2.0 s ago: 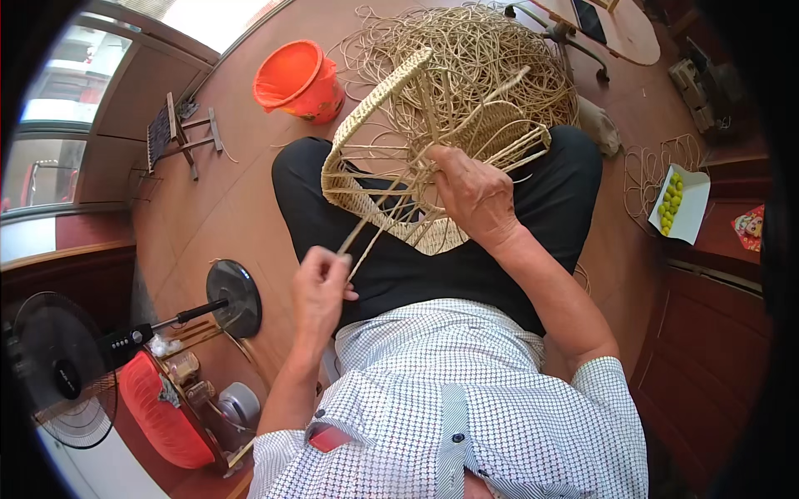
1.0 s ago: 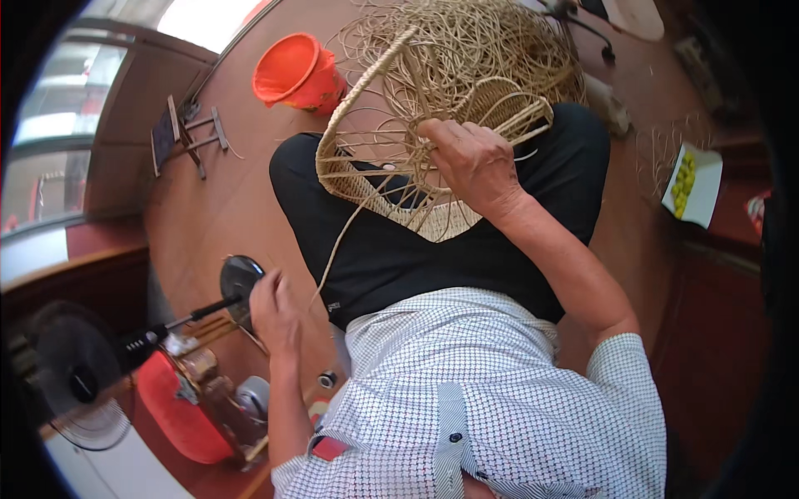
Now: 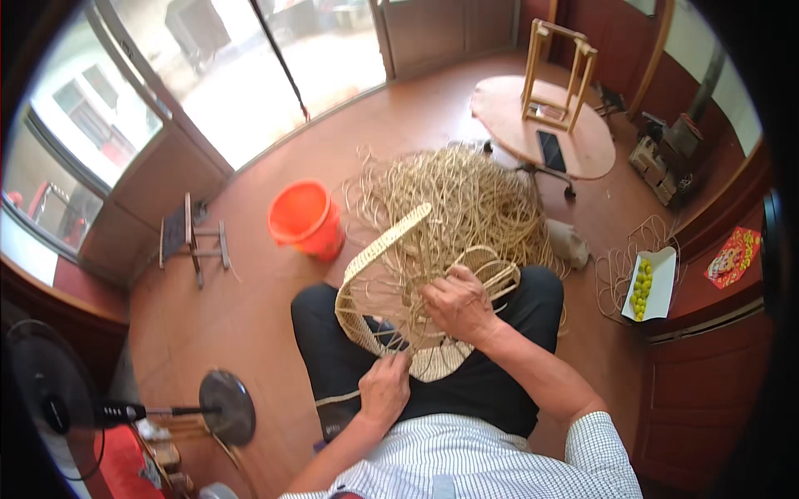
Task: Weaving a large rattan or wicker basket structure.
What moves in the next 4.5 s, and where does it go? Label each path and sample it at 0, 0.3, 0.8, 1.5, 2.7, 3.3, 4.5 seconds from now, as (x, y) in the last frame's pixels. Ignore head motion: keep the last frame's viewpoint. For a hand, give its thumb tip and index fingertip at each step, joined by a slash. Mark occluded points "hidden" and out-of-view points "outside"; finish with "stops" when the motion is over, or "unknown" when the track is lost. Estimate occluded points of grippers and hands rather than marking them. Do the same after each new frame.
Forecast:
partly woven wicker basket frame: (418, 297) (414, 266) (427, 268) (422, 290) (424, 286) stops
long wicker weaving strand: (368, 384) (339, 306) (352, 238) (363, 242) (406, 222) (417, 242) (388, 239)
left hand: (406, 364)/(407, 358) (341, 319)/(340, 318) (335, 240)/(337, 233) (354, 236)/(357, 233) (404, 199)/(400, 195) (417, 237)/(409, 230) (383, 236)/(381, 230)
right hand: (430, 296)/(429, 294) (426, 258)/(435, 242) (444, 280)/(455, 257) (450, 318)/(455, 293) (441, 294)/(435, 255) (438, 292)/(431, 257) (431, 300)/(409, 268)

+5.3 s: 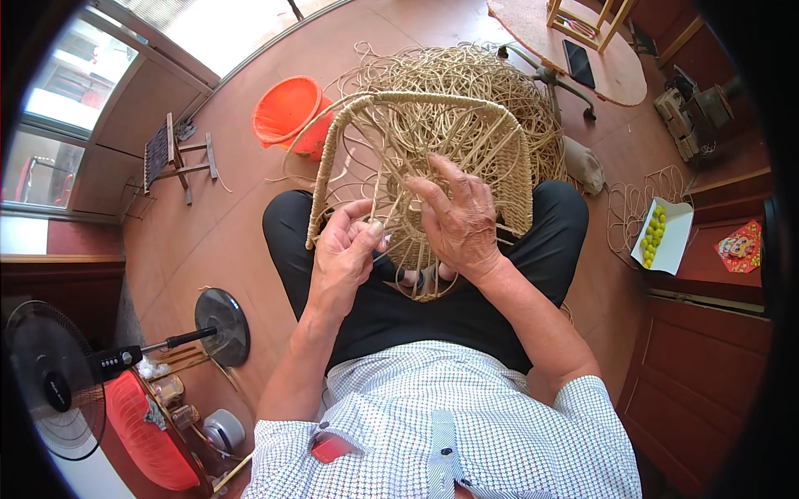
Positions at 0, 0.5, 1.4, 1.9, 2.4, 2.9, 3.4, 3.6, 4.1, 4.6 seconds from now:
long wicker weaving strand: (375, 212) (423, 222) (285, 176) (331, 165) (331, 159) (355, 171) (368, 249) (372, 262) (309, 284) (318, 299)
left hand: (378, 218)/(373, 201) (408, 255)/(422, 245) (272, 192)/(288, 188) (332, 176)/(342, 161) (335, 191)/(350, 170) (364, 200)/(371, 186) (408, 287)/(409, 277) (396, 291)/(395, 271) (294, 291)/(281, 274) (310, 227)/(294, 238)
right hand: (428, 206)/(412, 175) (416, 180)/(424, 155) (391, 176)/(417, 161) (388, 174)/(416, 161) (389, 175)/(416, 159) (401, 174)/(419, 159) (409, 183)/(420, 153) (411, 184)/(420, 147) stops

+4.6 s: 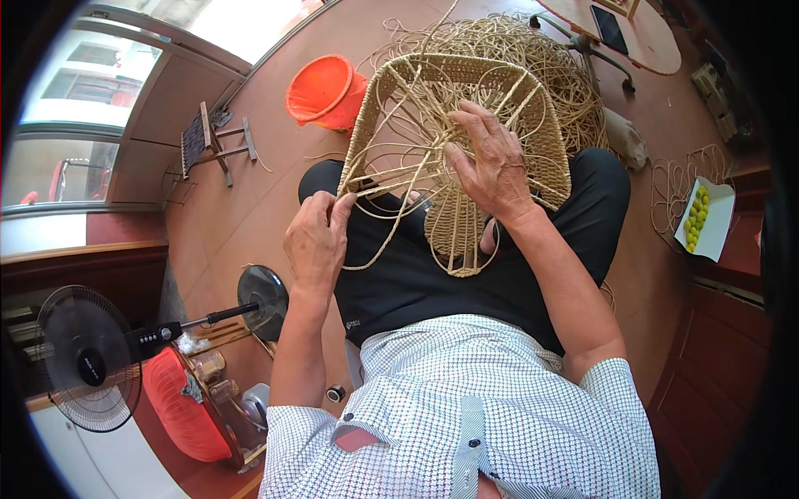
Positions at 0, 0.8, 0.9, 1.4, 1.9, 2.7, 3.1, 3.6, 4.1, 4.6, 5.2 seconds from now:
long wicker weaving strand: (356, 267) (373, 273) (387, 234) (453, 233) (377, 176) (383, 170) (370, 176) (396, 234) (402, 213) (432, 241) (501, 226)
left hand: (347, 195)/(331, 207) (338, 264)/(337, 260) (382, 247)/(379, 239) (444, 252)/(447, 238) (369, 188)/(369, 178) (391, 194)/(384, 183) (411, 206)/(416, 190) (449, 248)/(462, 228) (403, 228)/(404, 219) (441, 248)/(447, 242) (523, 247)/(518, 247)
right hand: (452, 146)/(456, 115) (462, 144)/(457, 115) (463, 143)/(457, 114) (440, 155)/(455, 107) (435, 162)/(454, 109) (434, 161)/(455, 107) (435, 160)/(455, 108) (443, 181)/(451, 106) stops

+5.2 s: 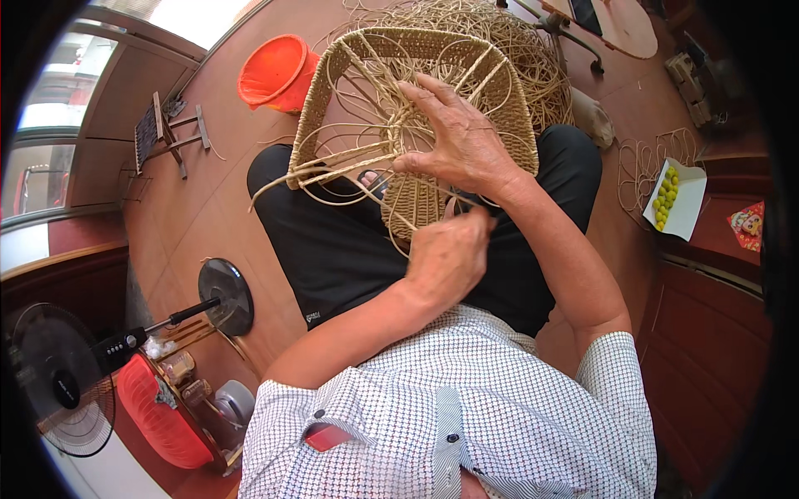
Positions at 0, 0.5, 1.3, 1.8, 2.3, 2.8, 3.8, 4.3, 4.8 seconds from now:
partly woven wicker basket frame: (412, 131) (411, 124) (512, 22) (421, 64) (419, 150) (422, 138) (417, 141) (413, 138) (411, 153)
long wicker weaving strand: (462, 206) (495, 217) (324, 208) (308, 156) (289, 158) (287, 140) (420, 8) (405, 79) (399, 76)
left hand: (485, 228)/(480, 227) (508, 245)/(498, 248) (306, 250)/(307, 244) (344, 157)/(324, 134) (317, 178)/(309, 143) (278, 141)/(287, 161) outside (405, 76)/(392, 73) (404, 85)/(394, 69)
right hand: (402, 159)/(405, 81) (423, 112)/(382, 81) (514, 13)/(521, 21) (458, 59)/(447, 54) (425, 169)/(433, 148) (449, 192)/(463, 170) (439, 143)/(426, 95) (434, 147)/(423, 96) (430, 151)/(419, 107)

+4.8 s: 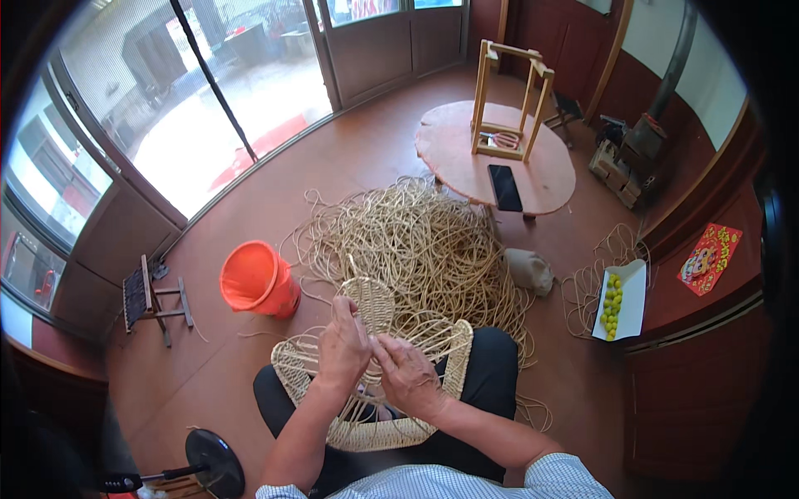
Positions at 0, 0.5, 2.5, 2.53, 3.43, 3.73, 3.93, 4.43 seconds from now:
long wicker weaving strand: (356, 312) (354, 327) (266, 379) (260, 379) (269, 323) (276, 321) (273, 326) (361, 401)
left hand: (360, 319)/(351, 306) (352, 365)/(341, 327) (251, 379)/(248, 360) (241, 378)/(239, 360) (300, 349)/(309, 336) (304, 353)/(314, 340) (302, 356)/(306, 347) (356, 426)/(358, 422)
right hand: (387, 369)/(374, 338) (379, 364)/(359, 342) (379, 361)/(351, 346) (378, 360)/(350, 347) (380, 365)/(351, 350) (381, 366)/(352, 351) (378, 366)/(353, 351) (367, 367)/(353, 357)

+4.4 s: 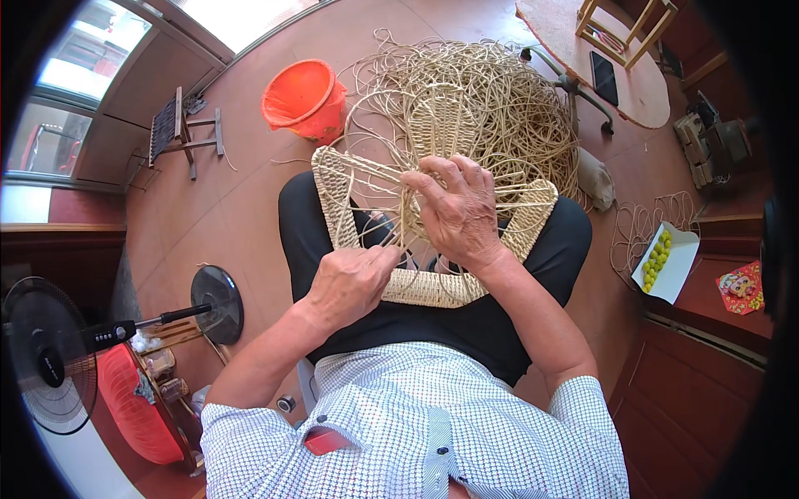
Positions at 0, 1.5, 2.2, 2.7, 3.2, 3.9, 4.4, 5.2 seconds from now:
partly woven wicker basket frame: (432, 200) (431, 203) (431, 201) (430, 202) (431, 203) (433, 204) (434, 205) (456, 97)
long wicker weaving strand: (401, 237) (423, 260) (339, 301) (342, 263) (328, 258) (348, 255) (403, 295) (384, 260)
left hand: (386, 269)/(391, 263) (414, 290)/(425, 276) (332, 324)/(337, 293) (328, 284)/(333, 259) (376, 265)/(384, 241) (417, 257)/(417, 254) (468, 321)/(468, 314) (383, 291)/(387, 278)
right hand: (420, 197)/(408, 178) (404, 210)/(407, 171) (396, 219)/(404, 171) (396, 214)/(402, 172) (398, 215)/(407, 172) (423, 201)/(410, 169) (421, 174)/(390, 160) (458, 87)/(473, 66)

